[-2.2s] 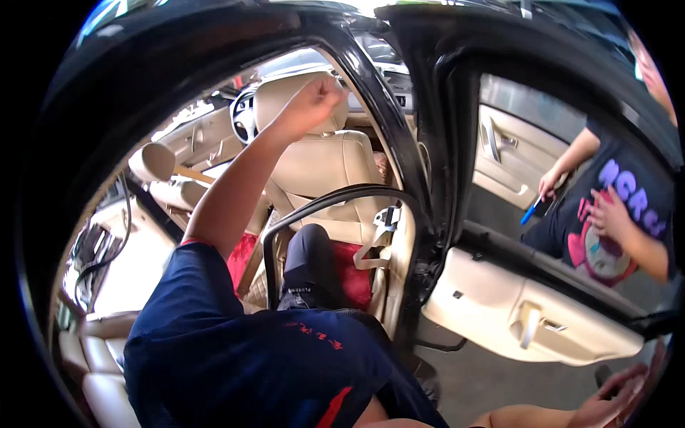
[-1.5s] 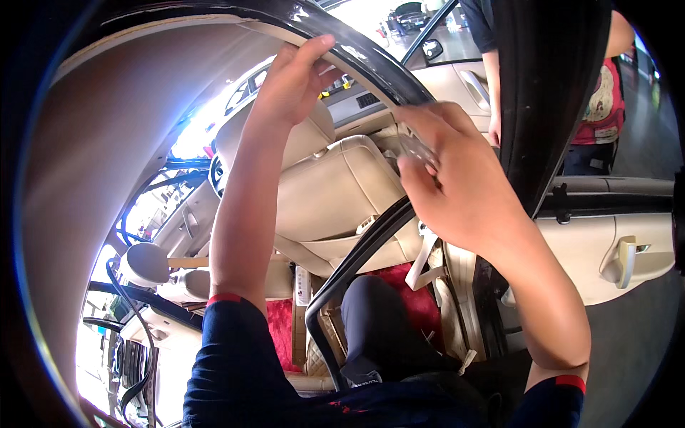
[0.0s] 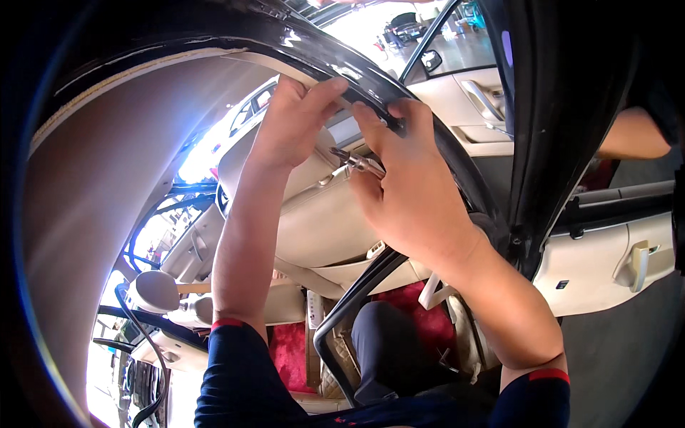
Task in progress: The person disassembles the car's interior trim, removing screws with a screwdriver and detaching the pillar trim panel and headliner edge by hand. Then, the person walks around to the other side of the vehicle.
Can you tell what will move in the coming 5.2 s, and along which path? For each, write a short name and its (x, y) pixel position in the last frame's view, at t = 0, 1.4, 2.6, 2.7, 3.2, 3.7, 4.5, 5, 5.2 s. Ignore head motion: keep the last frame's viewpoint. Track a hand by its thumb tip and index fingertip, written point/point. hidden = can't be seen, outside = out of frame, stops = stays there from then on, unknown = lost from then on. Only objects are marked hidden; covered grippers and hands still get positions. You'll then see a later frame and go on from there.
dark-handled screwdriver: (372, 167) (359, 167) (469, 313) (460, 304) (420, 251) (424, 256) (405, 261) (417, 288) (397, 274)
beige seat belt with metal guide: (431, 289) (431, 289) (431, 289) (431, 289) (431, 289) (431, 289) (403, 270) (409, 271) (409, 268)
beige pillar trim panel: (351, 110) (359, 123) (460, 177) stops
right hand: (371, 167)/(366, 106) (370, 169)/(374, 127) (479, 262)/(466, 277) (471, 255)/(457, 269) (420, 238)/(415, 244) (442, 283)/(446, 283) (449, 264)/(440, 266) (377, 328)/(381, 320) (397, 327)/(404, 320)

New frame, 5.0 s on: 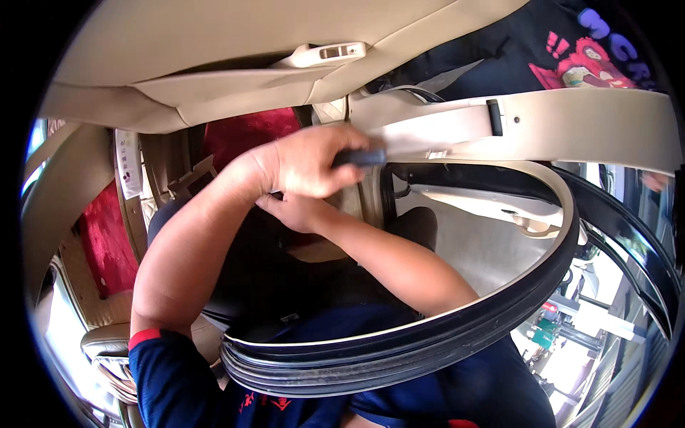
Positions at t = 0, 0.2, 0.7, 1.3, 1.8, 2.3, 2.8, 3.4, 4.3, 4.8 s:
dark-handled screwdriver: (377, 156) (344, 120) (337, 102) (340, 107) (339, 83) (335, 130) (391, 117) (461, 108) (463, 105) (465, 98)
black rubber door seal: (428, 345) (428, 345) (455, 322) (311, 279) (288, 272) (360, 192) (437, 158) stops
beige seat belt with metal guide: (405, 137) (382, 122) (388, 113) (371, 119) (344, 104) (363, 125) (344, 157) (364, 170) stops
left hand: (355, 170)/(367, 144) (326, 150)/(326, 141) (318, 128)/(306, 124) (323, 136)/(314, 135) (311, 114)/(310, 84) (322, 156)/(323, 140) (371, 126)/(378, 106) (436, 113)/(460, 92) (443, 112)/(441, 101) (437, 93)/(455, 72)
right hand: (256, 199)/(254, 178) (284, 193)/(286, 175) (534, 166)/(539, 168) (393, 298)/(392, 291) (356, 297)/(354, 283) (376, 184)/(374, 166) (457, 140)/(435, 121) (506, 113)/(475, 100) (498, 109)/(479, 87) (489, 90)/(447, 97)

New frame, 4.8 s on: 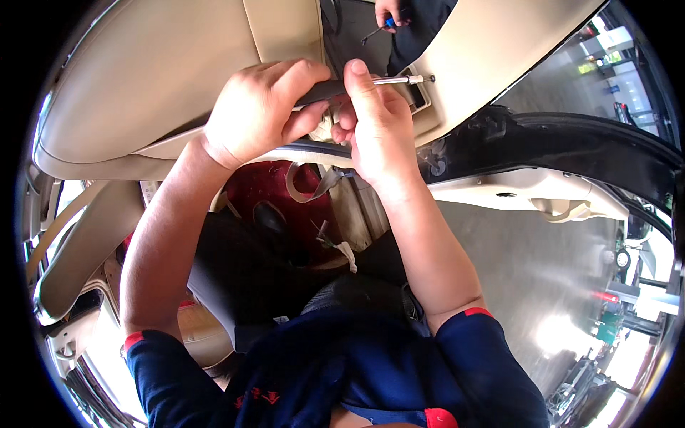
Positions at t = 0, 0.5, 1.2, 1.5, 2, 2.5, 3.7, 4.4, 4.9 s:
left hand: (312, 96)/(317, 70) (310, 102)/(306, 89) (315, 96)/(314, 86) (309, 94)/(313, 75) (304, 102)/(317, 78) (306, 92)/(309, 88) (304, 94)/(303, 93) (422, 87)/(413, 77) (429, 82)/(410, 77)
right hand: (357, 67)/(338, 93) (353, 72)/(332, 78) (363, 71)/(343, 86) (356, 77)/(337, 83) (357, 77)/(339, 100) (356, 80)/(342, 110) (364, 81)/(338, 92) (383, 83)/(379, 72) (387, 70)/(377, 68)

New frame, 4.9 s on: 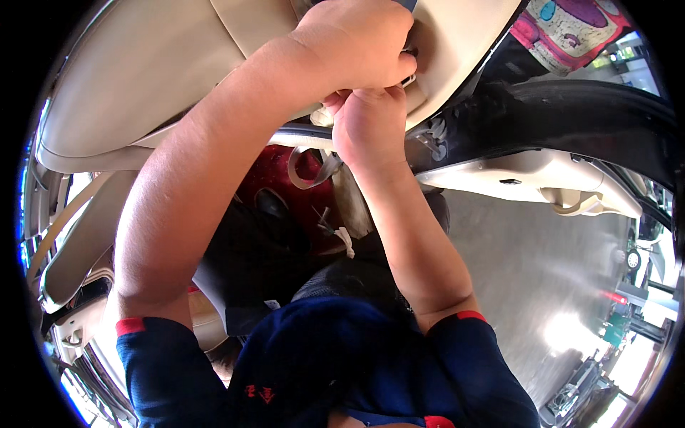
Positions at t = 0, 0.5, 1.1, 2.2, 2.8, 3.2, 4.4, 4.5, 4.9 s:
dark-handled screwdriver: hidden hidden hidden hidden (329, 103) (335, 140) (304, 197) (307, 200) (307, 209)
small dark screw: (413, 51) (411, 49) (405, 51) (404, 48) (405, 68) hidden hidden hidden hidden
left hand: (409, 54)/(391, 51) (413, 54)/(400, 51) (389, 56)/(387, 49) (394, 51)/(387, 47) (393, 61)/(387, 62) (330, 62)/(340, 58) (221, 141)/(225, 139) (222, 133)/(228, 134) (232, 110)/(240, 121)
right hand: (361, 44)/(353, 43) (348, 60)/(346, 48) (346, 73)/(336, 65) (336, 66)/(329, 75) (345, 80)/(337, 82) (340, 114)/(331, 114) (308, 203)/(304, 191) (310, 205)/(305, 191) (322, 208)/(319, 196)

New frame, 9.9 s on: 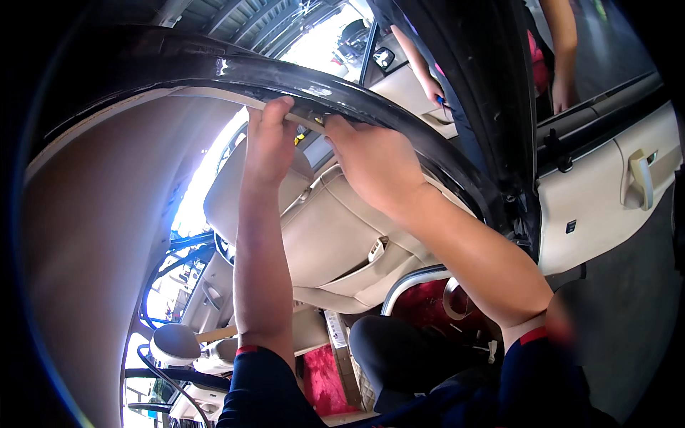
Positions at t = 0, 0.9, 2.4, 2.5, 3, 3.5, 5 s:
beige pillar trim panel: (319, 128) (321, 133) (311, 141) stops
left hand: (282, 99)/(297, 84) (286, 100)/(302, 77) (216, 96)/(237, 85) (217, 95)/(237, 85) (195, 99)/(212, 83) (231, 103)/(218, 92) (223, 103)/(214, 86)
right hand: (339, 143)/(341, 134) (350, 147)/(345, 136) (345, 156)/(334, 134) (345, 157)/(334, 134) (345, 161)/(333, 134) (350, 161)/(333, 129) (344, 164)/(333, 138)

